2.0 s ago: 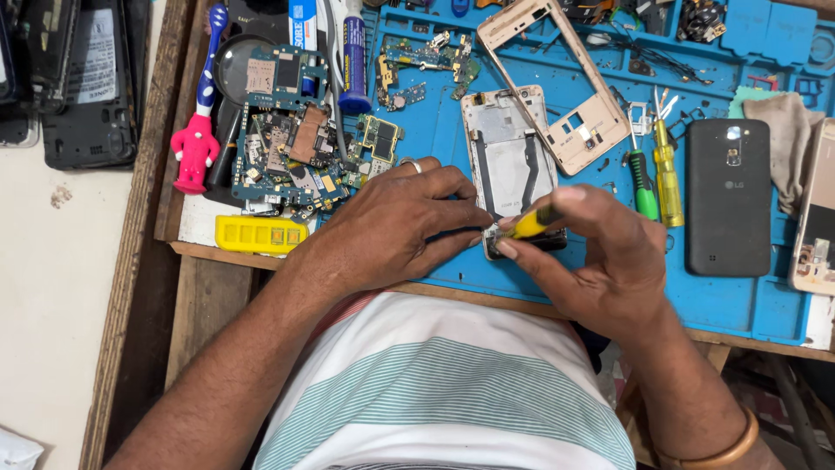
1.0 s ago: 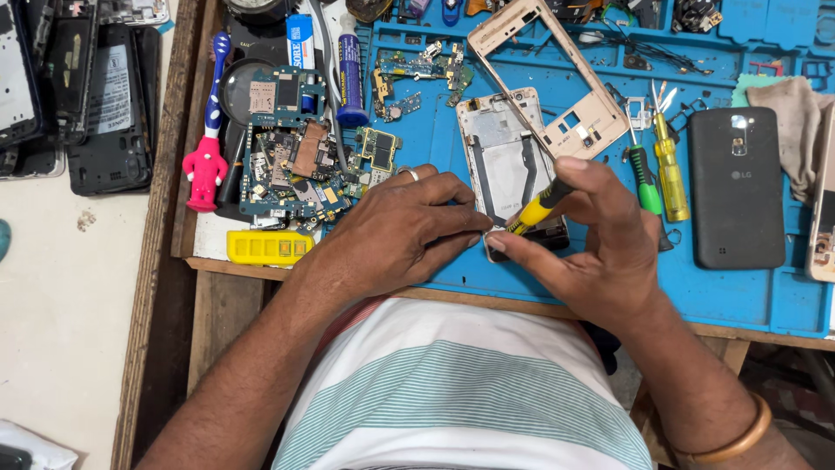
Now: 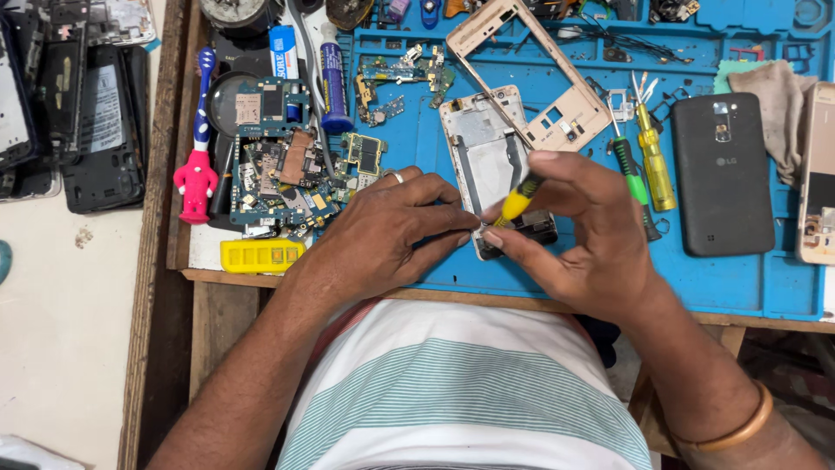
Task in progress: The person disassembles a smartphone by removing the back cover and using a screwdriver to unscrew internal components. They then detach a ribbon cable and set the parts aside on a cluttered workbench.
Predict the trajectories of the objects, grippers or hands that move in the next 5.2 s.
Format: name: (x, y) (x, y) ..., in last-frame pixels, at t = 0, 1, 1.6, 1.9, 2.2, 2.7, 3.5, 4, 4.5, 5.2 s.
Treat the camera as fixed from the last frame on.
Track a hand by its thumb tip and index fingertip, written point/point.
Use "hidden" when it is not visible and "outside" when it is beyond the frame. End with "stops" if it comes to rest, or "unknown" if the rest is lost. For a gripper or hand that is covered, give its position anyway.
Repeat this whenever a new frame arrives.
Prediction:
yellow and black screwdriver: (517, 202) (514, 210) (519, 215) (522, 196) (519, 201) (568, 153) (530, 173) (615, 154) stops
small black speaker module: (527, 234) (527, 234) (527, 234) (527, 234) (527, 234) (527, 234) (531, 229) (534, 229) (541, 220) (500, 237)
left hand: (464, 245)/(478, 220) (462, 247)/(471, 227) (461, 246)/(470, 228) (461, 245)/(470, 227) (462, 245)/(470, 227) (461, 248)/(470, 228) (482, 254)/(470, 237) (511, 259)/(505, 228) (511, 252)/(508, 221) (473, 246)/(474, 225)
right hand: (495, 236)/(538, 158) (487, 257)/(549, 162) (499, 246)/(544, 148) (497, 235)/(552, 143) (486, 248)/(555, 153) (531, 199)/(630, 83) (496, 222)/(579, 108) (584, 189)/(623, 79) (577, 204)/(582, 170) (543, 261)/(522, 227)

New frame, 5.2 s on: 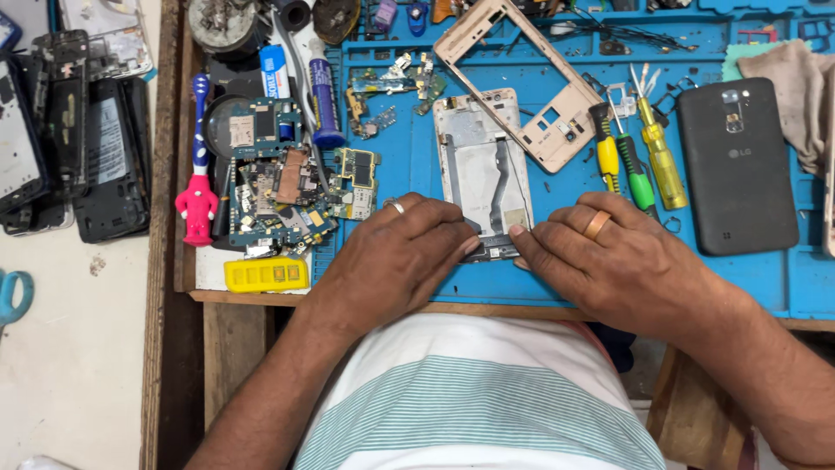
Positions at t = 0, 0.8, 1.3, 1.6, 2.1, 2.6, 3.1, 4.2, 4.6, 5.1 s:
yellow and black screwdriver: (608, 155) (608, 155) (608, 155) (601, 160) (598, 167) (575, 184) (540, 208) (513, 244) (519, 236) (522, 242)
small black speaker module: (494, 248) (478, 249) (480, 251) (478, 251) (484, 262) (482, 255) stops
left hand: (470, 257)/(471, 235) (462, 270)/(461, 239) (463, 280)/(455, 248) (462, 280)/(454, 248) (518, 323)/(512, 266) (485, 281)/(478, 248) (474, 279)/(472, 245) (471, 277)/(472, 247) (469, 282)/(468, 246) (467, 278)/(464, 245)
right hand: (544, 268)/(520, 235) (515, 272)/(521, 240) (565, 207)/(572, 193) (598, 192)/(613, 149) (585, 199)/(643, 98) (561, 208)/(646, 130) (532, 230)/(596, 165) (502, 263)/(539, 214) (502, 258)/(553, 205) (511, 268)/(554, 210)

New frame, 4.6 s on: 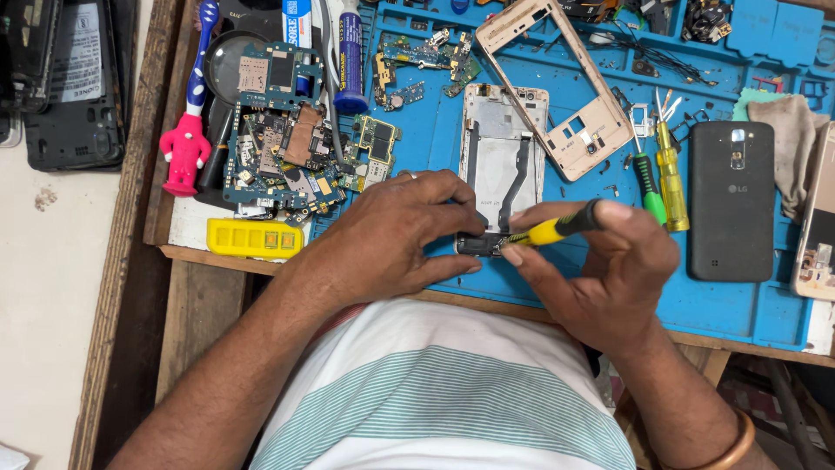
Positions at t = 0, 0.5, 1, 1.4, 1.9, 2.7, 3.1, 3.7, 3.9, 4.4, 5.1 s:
yellow and black screwdriver: (545, 231) (547, 237) (593, 186) (569, 200) (541, 234) (532, 228) (601, 195) (724, 178) (736, 171) (715, 178) (675, 188)
opened white phone chassis: (502, 170) (505, 167) (503, 169) (505, 161) (507, 161) (505, 157) (494, 165) (546, 224) (544, 219) (541, 221) (546, 217)
rose-gold phone midframe: (555, 86) (555, 86) (555, 86) (555, 86) (555, 86) (555, 86) (555, 86) (573, 62) (485, 108) stops
small black speaker module: (488, 244) (492, 243) (496, 243) (492, 237) (490, 237) (489, 236) (512, 242) (589, 245) (594, 225) stops
left hand: (472, 271)/(475, 232) (472, 266)/(471, 231) (470, 268)/(470, 231) (472, 261)/(473, 224) (473, 262)/(474, 224) (474, 261)/(472, 225) (489, 272)/(474, 239) (537, 276)/(579, 200) (558, 281)/(565, 182) (558, 285)/(558, 182) (564, 280)/(562, 175)
right hand: (514, 251)/(596, 203) (522, 261)/(595, 209) (562, 217)/(665, 134) (537, 228)/(631, 157) (499, 249)/(583, 201) (501, 249)/(568, 201) (559, 223)/(681, 158) (668, 200)/(730, 154) (669, 195)/(749, 158) (654, 203)/(821, 132) (626, 210)/(762, 135)

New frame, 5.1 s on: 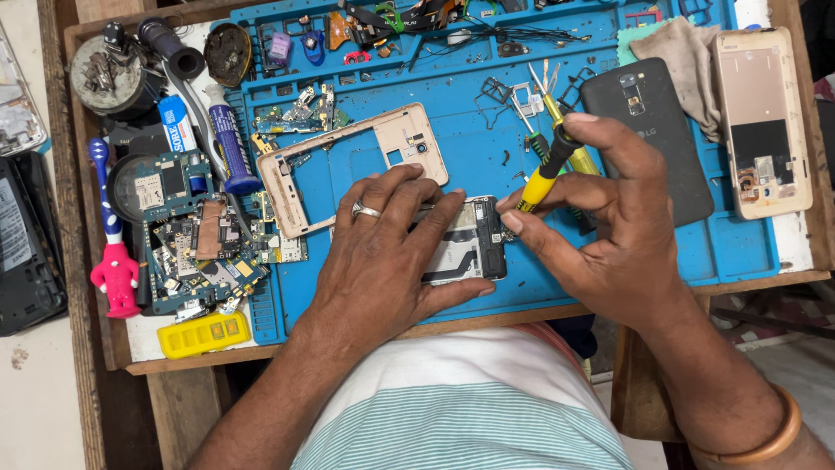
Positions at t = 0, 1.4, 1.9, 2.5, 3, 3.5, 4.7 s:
yellow and black screwdriver: (538, 188) (581, 192) (563, 203) (554, 213) (546, 221) (537, 229) (536, 217)
right hand: (516, 215)/(583, 121) (539, 221)/(594, 159) (530, 222)/(623, 156) (523, 232)/(614, 181) (518, 240)/(596, 179) (517, 247)/(579, 187) (518, 242)/(579, 167)

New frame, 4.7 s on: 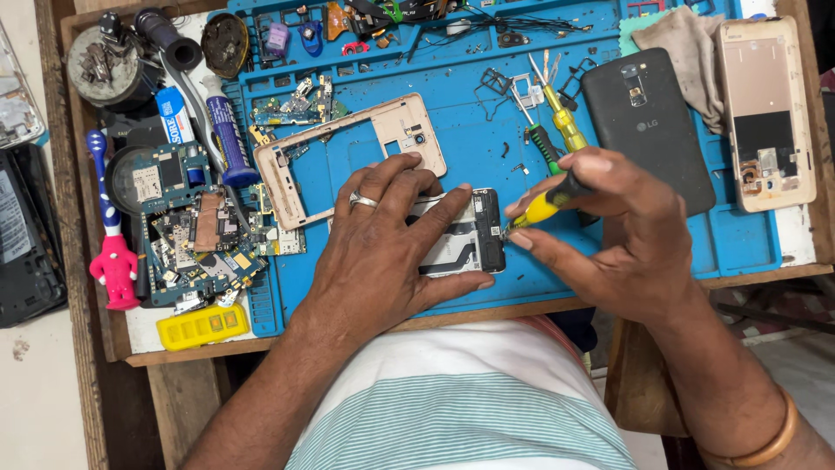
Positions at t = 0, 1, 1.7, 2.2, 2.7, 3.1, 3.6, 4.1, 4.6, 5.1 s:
yellow and black screwdriver: (541, 208) (554, 190) (543, 206) (551, 206) (553, 196) (552, 193) (554, 185) (546, 198) (549, 197) (543, 206)
right hand: (523, 233)/(587, 156) (516, 224)/(608, 146) (513, 242)/(589, 168) (512, 230)/(603, 161) (516, 225)/(607, 152) (514, 228)/(606, 145) (514, 222)/(603, 125) (512, 228)/(588, 140) (516, 229)/(587, 146) (510, 238)/(582, 153)

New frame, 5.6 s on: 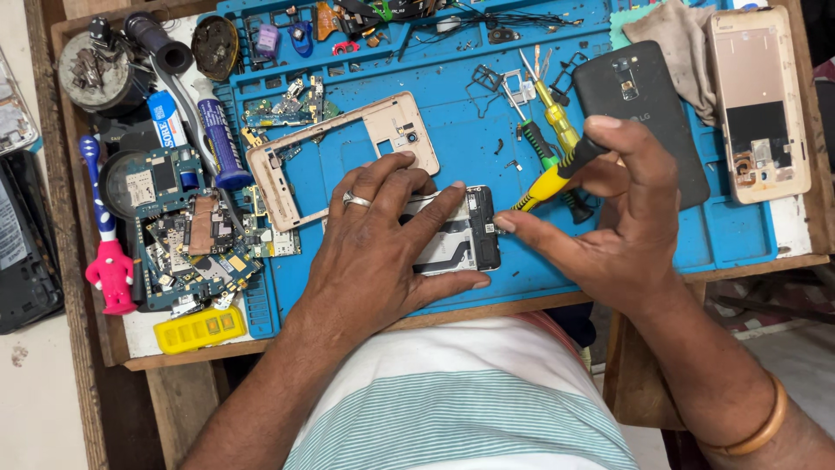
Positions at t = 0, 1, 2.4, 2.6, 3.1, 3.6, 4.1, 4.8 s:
yellow and black screwdriver: (548, 184) (587, 153) (599, 135) (568, 138) (484, 162) stops
opened white phone chassis: (445, 235) (455, 260) (434, 242) stops
small black speaker module: (483, 228) (493, 252) (467, 296) (458, 279) (437, 289) (436, 290) (448, 259) (446, 251)
left hand: (483, 291)/(459, 192) (482, 239)/(466, 197) (427, 308)/(434, 301) (411, 293)/(424, 297) (401, 290)/(413, 291) (413, 299)/(413, 284) (420, 260)/(419, 248) (417, 243)/(419, 232)
right hand: (514, 220)/(600, 135) (542, 194)/(643, 102) (558, 180)/(652, 82) (527, 188)/(535, 129) (467, 302)/(459, 269) (469, 291)/(469, 282) (489, 285)/(478, 249) (490, 271)/(463, 234)

